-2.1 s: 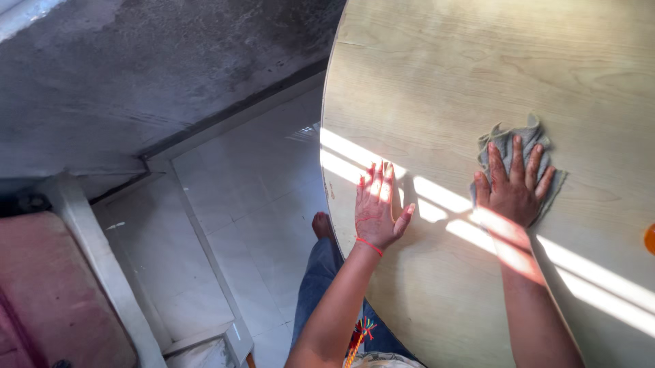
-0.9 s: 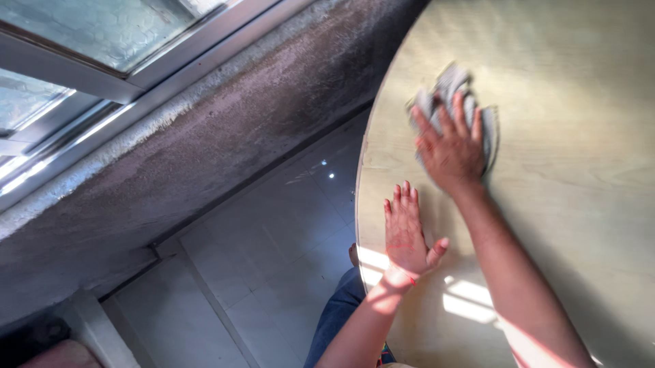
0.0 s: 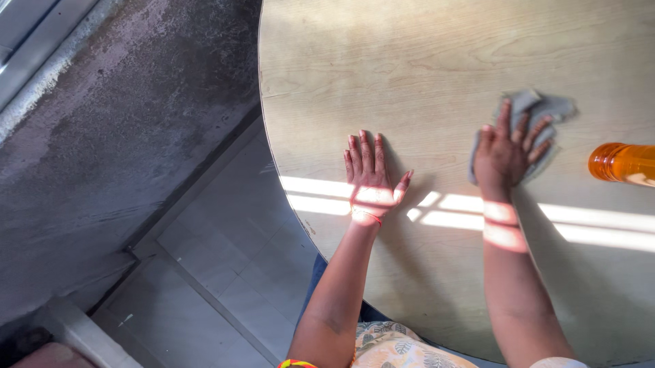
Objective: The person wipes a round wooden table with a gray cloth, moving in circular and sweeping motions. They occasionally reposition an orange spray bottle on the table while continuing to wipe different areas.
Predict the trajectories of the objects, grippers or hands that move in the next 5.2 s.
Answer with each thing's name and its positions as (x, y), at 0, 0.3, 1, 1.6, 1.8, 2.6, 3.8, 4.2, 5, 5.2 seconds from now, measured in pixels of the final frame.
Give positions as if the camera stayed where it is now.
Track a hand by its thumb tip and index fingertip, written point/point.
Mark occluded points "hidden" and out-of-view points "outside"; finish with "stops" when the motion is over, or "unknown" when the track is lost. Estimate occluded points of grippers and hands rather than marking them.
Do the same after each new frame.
gray cloth: (520, 135) (417, 177) (475, 103) (374, 159) (399, 211) outside (370, 117) (506, 72) outside (580, 24)
left hand: (411, 173)/(375, 135) (408, 173)/(375, 135) (417, 178)/(373, 137) (391, 183)/(356, 149) (388, 204)/(369, 173) (356, 16)/outside (359, 70)/(331, 21) (399, 67)/(378, 24) (405, 67)/(369, 14) (402, 64)/(372, 12)
right hand: (485, 125)/(506, 100) (392, 198)/(398, 174) (443, 122)/(439, 96) (358, 195)/(343, 162) (371, 247)/(363, 216) outside (335, 148)/(330, 129) (458, 81)/(484, 46) outside (547, 9)/outside

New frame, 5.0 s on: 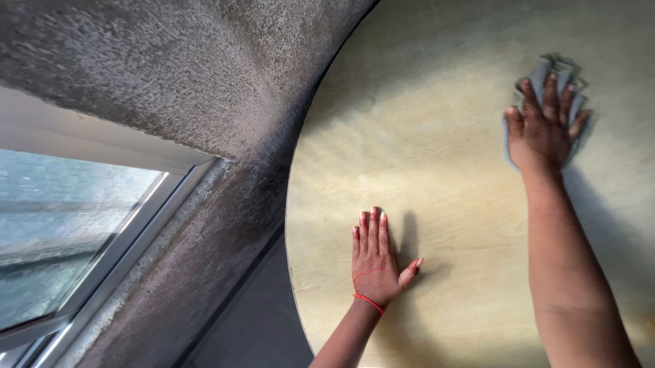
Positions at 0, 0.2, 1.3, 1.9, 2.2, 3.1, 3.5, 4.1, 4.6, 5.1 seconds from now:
gray cloth: (547, 108) (588, 196) (586, 206) (452, 295) (576, 264) (419, 225) (434, 48) (415, 19) (473, 33) (513, 165)
left hand: (421, 259)/(378, 214) (418, 256)/(381, 213) (424, 258)/(391, 211) (420, 261)/(387, 215) (425, 260)/(391, 213) (414, 235)/(384, 184) (428, 172)/(399, 111) (430, 178)/(393, 112) (428, 182)/(400, 117) (432, 173)/(406, 109)
right hand: (507, 114)/(524, 86) (550, 182)/(583, 161) (541, 201)/(565, 172) (415, 308)/(422, 280) (524, 252)/(569, 232) (380, 242)/(387, 202) (400, 68)/(405, 34) (381, 37)/outside (440, 50)/(447, 13) unknown

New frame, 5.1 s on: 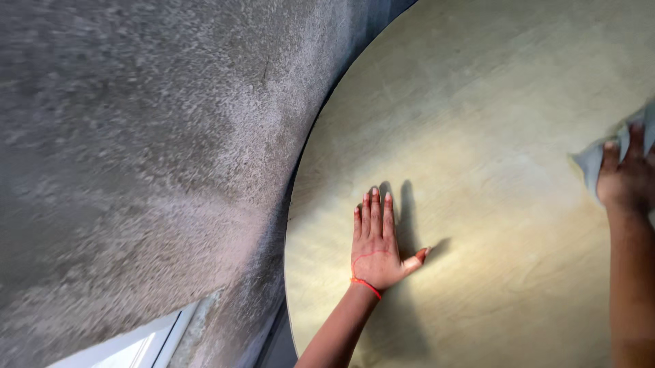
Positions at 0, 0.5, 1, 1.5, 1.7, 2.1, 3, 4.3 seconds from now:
gray cloth: (501, 219) (586, 346) (566, 262) (437, 161) (416, 264) outside (624, 282) outside
left hand: (428, 251)/(384, 195) (442, 290)/(422, 244) (472, 336)/(448, 272) (474, 337)/(440, 270) (471, 333)/(425, 271) (504, 363)/(466, 305) outside/(473, 308) outside

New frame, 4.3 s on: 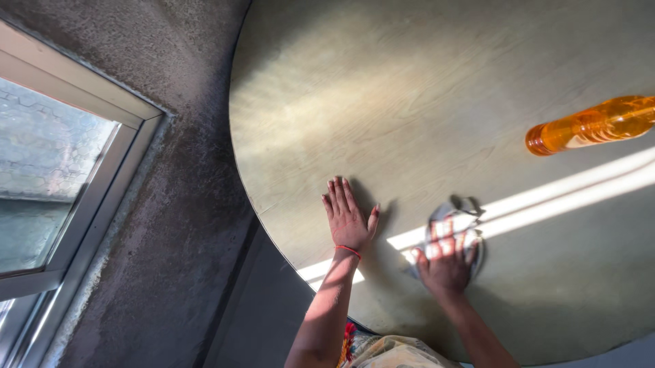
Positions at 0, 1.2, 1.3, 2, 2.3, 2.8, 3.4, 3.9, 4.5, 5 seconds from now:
gray cloth: (448, 240) (432, 199) (480, 193) (391, 220) (472, 236) (375, 186) (270, 145) (359, 249) (444, 259) (477, 163)
left hand: (380, 203)/(345, 176) (385, 216)/(352, 181) (384, 215)/(353, 180) (383, 217)/(358, 180) (387, 223)/(363, 186) (359, 210)/(336, 179) (285, 191)/(256, 171) (390, 277)/(356, 249) (422, 261)/(393, 233) (421, 261)/(391, 233)
right hand: (413, 251)/(430, 224) (417, 219)/(411, 194) (455, 205)/(459, 181) (370, 239)/(370, 207) (441, 240)/(456, 225) (344, 201)/(348, 171) (265, 175)/(249, 156) (354, 280)/(342, 254) (431, 274)/(432, 252) (449, 177)/(454, 157)

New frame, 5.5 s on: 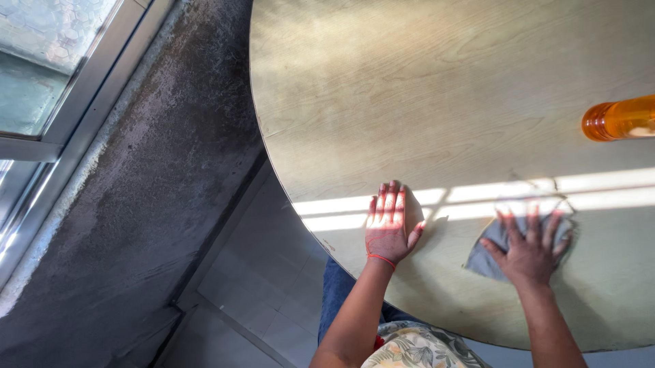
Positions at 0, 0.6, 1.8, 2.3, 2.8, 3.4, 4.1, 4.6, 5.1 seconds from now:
gray cloth: (524, 233) (432, 222) (374, 235) (475, 291) (635, 234) (572, 205) (560, 242) (443, 206) (329, 184)
left hand: (424, 223)/(400, 186) (425, 225)/(398, 189) (398, 270)/(357, 238) (510, 336)/(474, 289) (534, 276)/(500, 249) (535, 253)/(493, 233) (535, 256)/(479, 244) (524, 250)/(474, 243) (530, 250)/(477, 243)
right hand: (481, 244)/(502, 208) (415, 242)/(414, 221) (362, 260)/(345, 238) (459, 312)/(451, 287) (590, 242)/(610, 209) (538, 230)/(536, 195) (548, 260)/(519, 242) (438, 236)/(410, 225) (329, 215)/(299, 193)

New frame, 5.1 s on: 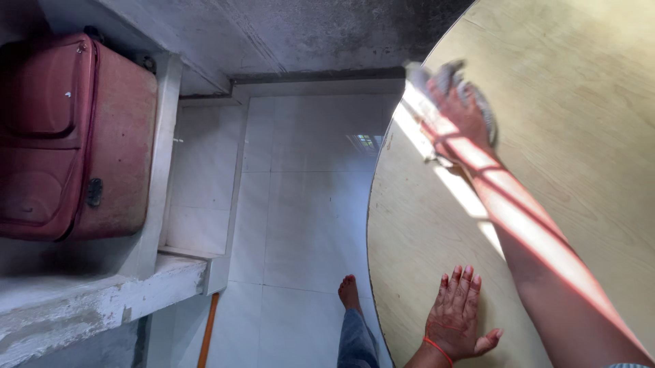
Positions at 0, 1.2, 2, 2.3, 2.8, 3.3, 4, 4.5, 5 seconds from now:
gray cloth: (450, 107) (450, 359) outside outside (605, 340) outside (458, 336) outside (553, 267)
left hand: (497, 331)/(473, 278) outside/(426, 348) outside outside outside outside outside outside outside
right hand: (417, 127)/(424, 85) outside/(421, 352) outside outside (547, 359)/(565, 306) outside (449, 366)/(426, 332) outside (500, 283)/(519, 236)

